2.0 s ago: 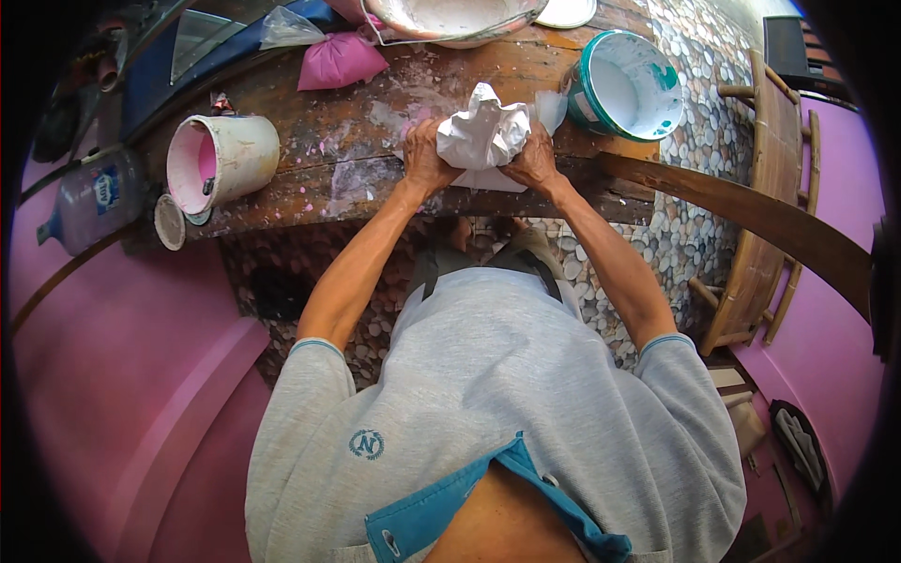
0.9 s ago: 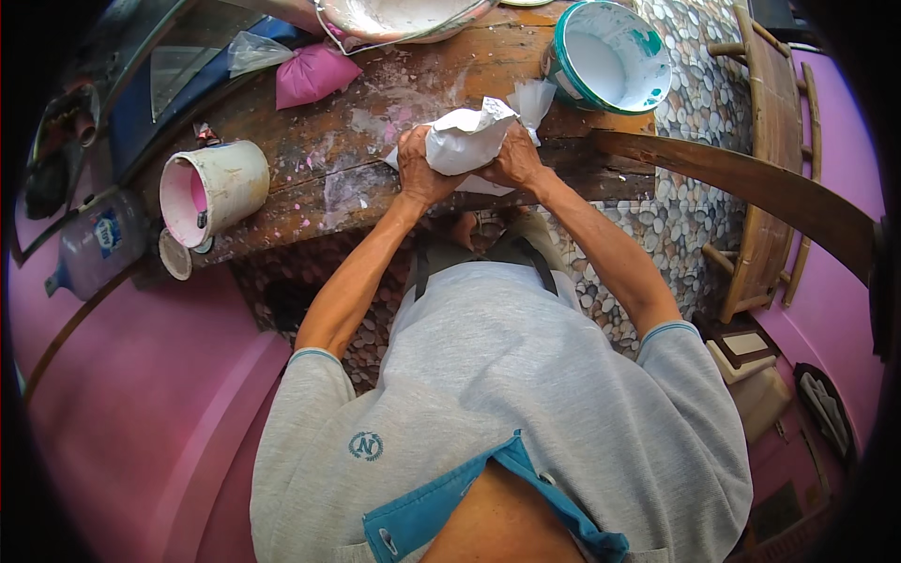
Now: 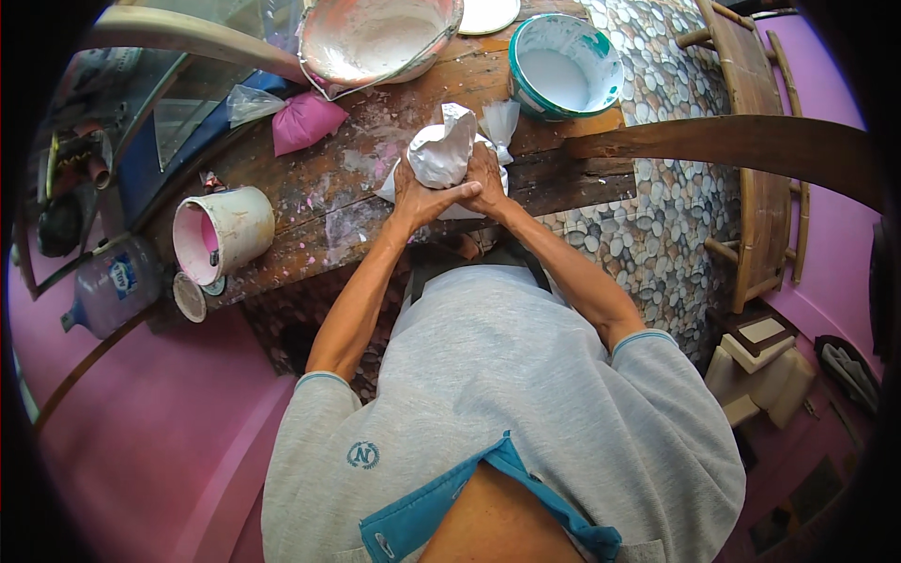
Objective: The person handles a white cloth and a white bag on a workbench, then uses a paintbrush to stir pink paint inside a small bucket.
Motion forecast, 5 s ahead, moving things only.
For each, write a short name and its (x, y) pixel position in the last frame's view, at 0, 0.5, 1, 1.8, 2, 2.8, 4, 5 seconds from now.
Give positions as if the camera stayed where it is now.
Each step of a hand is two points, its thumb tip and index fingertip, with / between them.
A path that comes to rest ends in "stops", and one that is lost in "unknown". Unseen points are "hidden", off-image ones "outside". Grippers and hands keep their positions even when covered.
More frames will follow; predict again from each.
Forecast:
white plastic bag of paint: (443, 159) (445, 151) (448, 154) (458, 177) (453, 176) (459, 177) (437, 172) (437, 174)
teal bucket of white paint: (565, 68) (565, 68) (565, 68) (565, 68) (565, 68) (544, 70) (499, 88) (499, 88)
small clear plastic bag: (500, 127) (500, 127) (500, 127) (535, 163) (520, 176) (525, 153) stops
left hand: (476, 192)/(445, 146) (462, 171)/(439, 136) (464, 181)/(449, 146) (448, 178)/(441, 151) (445, 179)/(439, 152) (444, 187)/(442, 163) (451, 194)/(446, 168) (458, 209)/(435, 164)
right hand: (441, 192)/(448, 151) (434, 181)/(445, 145) (437, 195)/(445, 146) (499, 176)/(517, 173) (505, 184)/(518, 185) (544, 107)/(536, 114) (434, 202)/(456, 163) (420, 197)/(432, 162)

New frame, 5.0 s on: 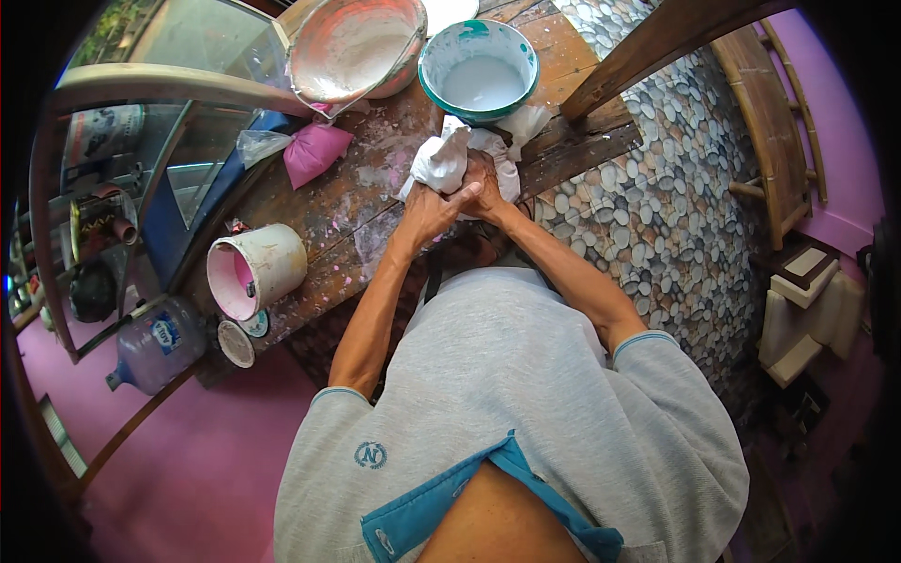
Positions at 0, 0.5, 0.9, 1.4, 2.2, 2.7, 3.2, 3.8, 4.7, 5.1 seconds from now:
white plastic bag of paint: (448, 167) (453, 170) (453, 173) (455, 171) (452, 174) (463, 159) (464, 157) (454, 146) (457, 157) (455, 157)
left hand: (475, 193)/(443, 160) (398, 240)/(398, 232) (405, 318)/(410, 321) (407, 304)/(410, 307) (418, 328)/(417, 331) (475, 206)/(442, 142) (481, 173)/(478, 148) (468, 128)/(473, 124) (460, 124)/(446, 107) (469, 123)/(455, 102)
right hand: (437, 194)/(440, 159) (437, 189)/(451, 171) (438, 194)/(451, 174) (441, 194)/(459, 178) (446, 191)/(469, 177) (449, 185)/(460, 171) (454, 176)/(456, 163) (448, 154)/(446, 145) (441, 168)/(456, 162) (449, 168)/(454, 164)

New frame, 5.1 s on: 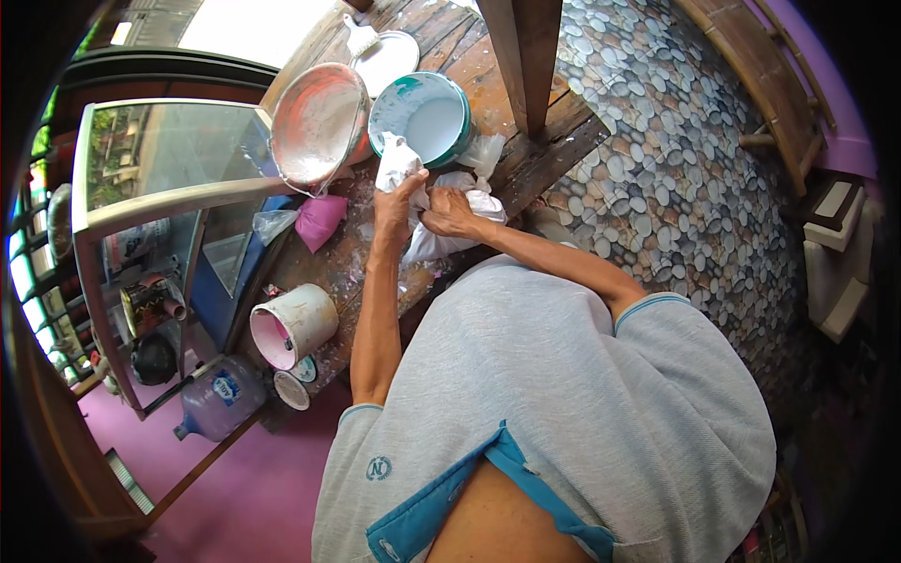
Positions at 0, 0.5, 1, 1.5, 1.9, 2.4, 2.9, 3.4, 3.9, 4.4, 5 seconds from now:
left hand: (424, 173)/(411, 156) (412, 160)/(407, 166) (409, 159)/(408, 167) (409, 159)/(410, 161) (409, 151)/(413, 168) (401, 155)/(413, 165) (404, 160)/(409, 165) (427, 158)/(389, 168) (415, 163)/(390, 170) (412, 161)/(402, 170) (410, 161)/(397, 174)

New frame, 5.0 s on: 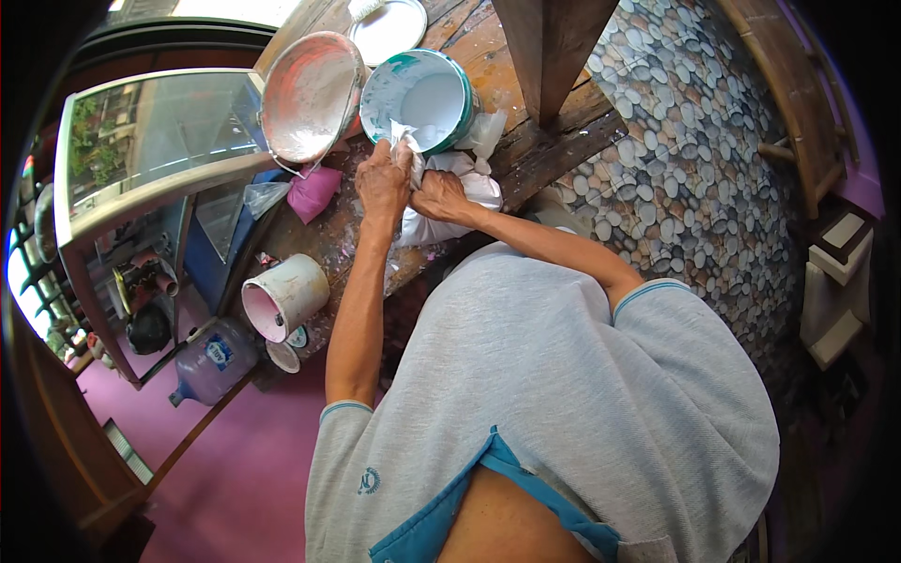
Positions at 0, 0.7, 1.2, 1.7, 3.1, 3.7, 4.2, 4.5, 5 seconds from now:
left hand: (407, 144)/(394, 155) (414, 146)/(401, 154) (408, 143)/(397, 140) (408, 145)/(401, 142) (409, 158)/(397, 149) (410, 153)/(404, 139) (409, 154)/(402, 141) (406, 160)/(394, 153) (390, 183)/(388, 180)
right hand: (413, 196)/(429, 196) (403, 198)/(429, 196) (413, 197)/(428, 197) (410, 197)/(427, 197) (414, 199)/(427, 198) (406, 197)/(425, 192) (415, 195)/(428, 191) (418, 199)/(430, 195) (422, 191)/(418, 177)

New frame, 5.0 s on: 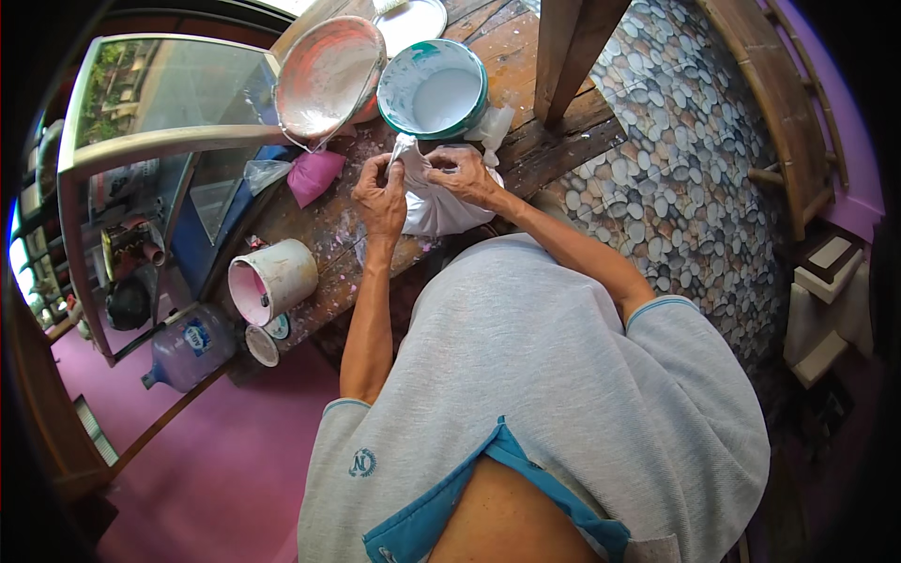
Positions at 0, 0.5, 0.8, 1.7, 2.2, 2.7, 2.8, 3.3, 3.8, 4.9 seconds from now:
white plastic bag of paint: (435, 196) (428, 208) (411, 216) (406, 211) (413, 206) (414, 207) (417, 206) (418, 208) (435, 181) (446, 169)
left hand: (400, 161)/(397, 159) (401, 184)/(399, 185) (380, 190)/(380, 189) (373, 180)/(375, 178) (385, 176)/(388, 174) (383, 172)/(387, 173) (382, 169)/(388, 172) (394, 180)/(398, 179) (438, 228)/(405, 179) (443, 214)/(418, 178)
right hand: (428, 174)/(425, 162) (430, 173)/(433, 175) (421, 188)/(435, 190) (414, 171)/(420, 168) (431, 167)/(435, 165) (428, 162)/(429, 162) (426, 164)/(428, 161) (423, 173)/(426, 173) (465, 216)/(462, 175) (454, 206)/(454, 156)

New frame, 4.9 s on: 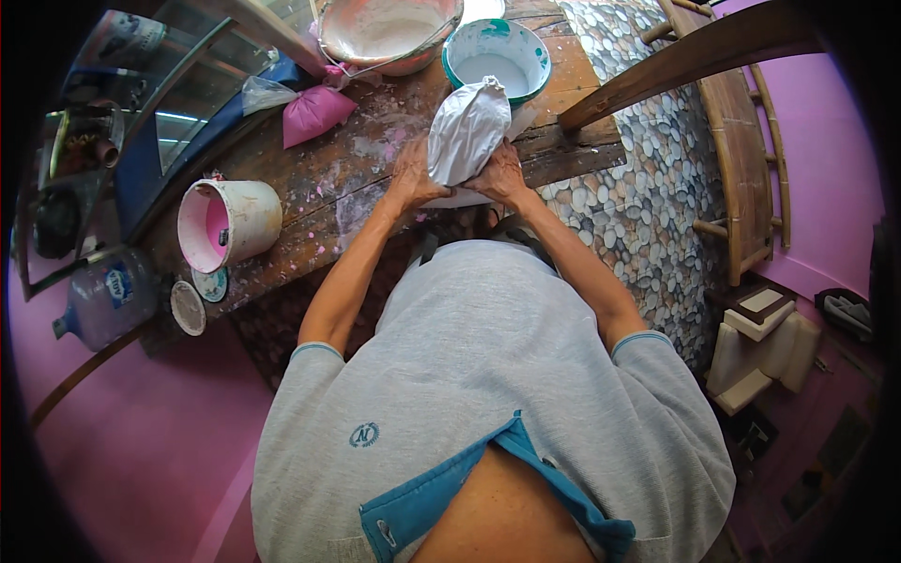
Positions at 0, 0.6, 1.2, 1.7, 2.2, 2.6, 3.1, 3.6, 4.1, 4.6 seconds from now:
left hand: (449, 187)/(435, 144) (450, 177)/(445, 157) (444, 172)/(442, 157) (442, 176)/(440, 167) (464, 176)/(453, 152) (469, 166)/(465, 151) (463, 175)/(452, 148) (484, 159)/(457, 140) (490, 118)/(474, 101) (469, 110)/(458, 107)
right hand: (461, 182)/(475, 134) (455, 176)/(459, 134) (455, 174)/(451, 140) (456, 166)/(454, 147) (449, 171)/(451, 137) (429, 176)/(463, 126) (439, 156)/(445, 140) (444, 159)/(447, 155) (443, 125)/(434, 113) (431, 131)/(423, 121)

